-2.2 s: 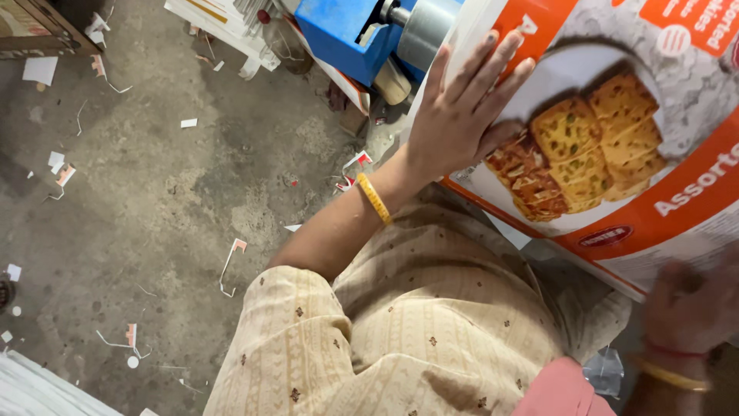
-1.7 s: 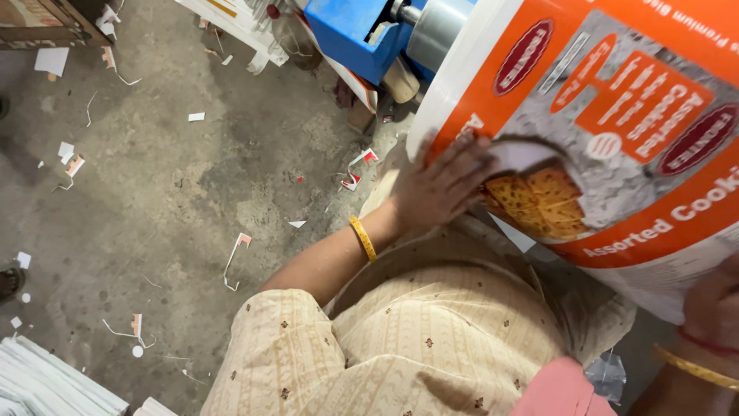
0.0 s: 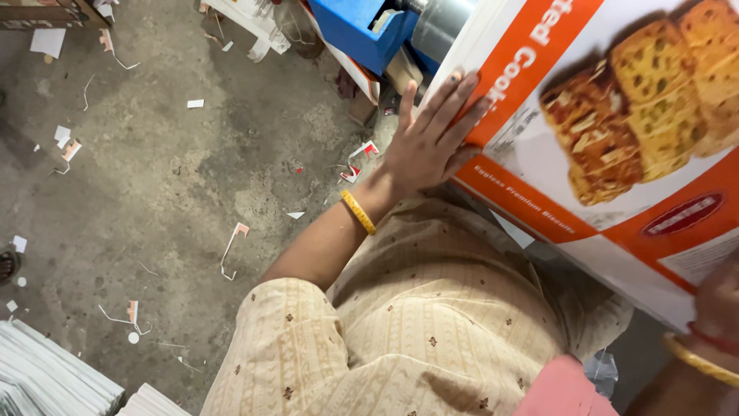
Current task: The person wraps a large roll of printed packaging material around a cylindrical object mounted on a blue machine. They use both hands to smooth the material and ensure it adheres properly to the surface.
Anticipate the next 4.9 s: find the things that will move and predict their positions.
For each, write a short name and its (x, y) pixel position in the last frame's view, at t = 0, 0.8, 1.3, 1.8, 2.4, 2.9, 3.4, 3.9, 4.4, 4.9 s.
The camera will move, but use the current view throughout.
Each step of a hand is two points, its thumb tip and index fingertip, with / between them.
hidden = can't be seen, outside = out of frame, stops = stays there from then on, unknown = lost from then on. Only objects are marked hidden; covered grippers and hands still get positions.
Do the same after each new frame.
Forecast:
roll of printed cookie packaging: (600, 133) (596, 123) (603, 128) (603, 129) (603, 125) (619, 133) (606, 137) (597, 132) (605, 138) (605, 138)
left hand: (481, 149)/(486, 99) (681, 215)/outside (556, 79)/(562, 8) (501, 151)/(508, 101) (668, 227)/(737, 204) (583, 86)/(596, 15) (496, 182)/(510, 141) (608, 221)/(659, 217) (592, 98)/(609, 24) (486, 158)/(494, 114)
right hand: (713, 268)/(729, 268) (612, 289)/(672, 273) unknown

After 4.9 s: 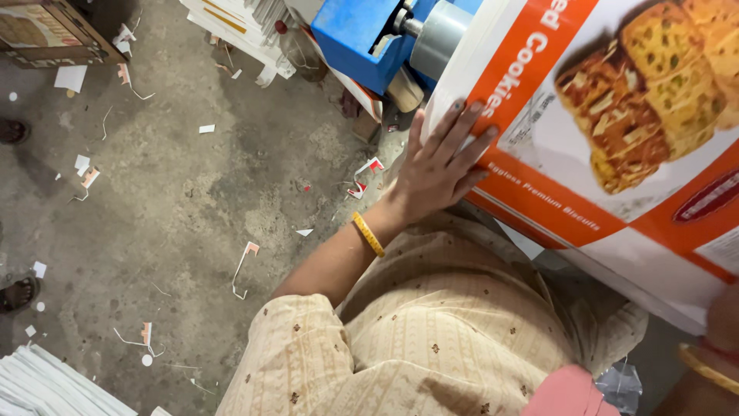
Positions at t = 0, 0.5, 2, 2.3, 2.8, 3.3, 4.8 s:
roll of printed cookie packaging: (606, 144) (600, 144) (597, 142) (616, 136) (628, 122) (638, 135) (619, 129)
left hand: (487, 169)/(492, 125) (546, 224)/(575, 206) (497, 200)/(510, 158) (580, 239)/(622, 223) (549, 141)/(566, 84) (458, 157)/(461, 112) (458, 116)/(456, 58)

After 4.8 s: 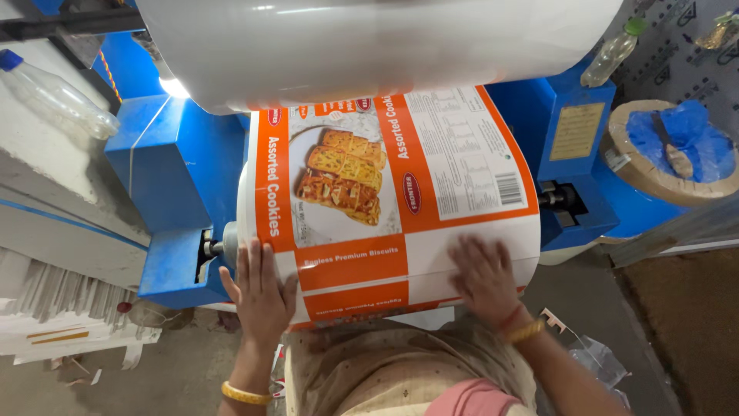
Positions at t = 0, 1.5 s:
left hand: (293, 273)/(265, 245) (291, 198)/(265, 173)
right hand: (452, 276)/(453, 246) (467, 328)/(464, 301)

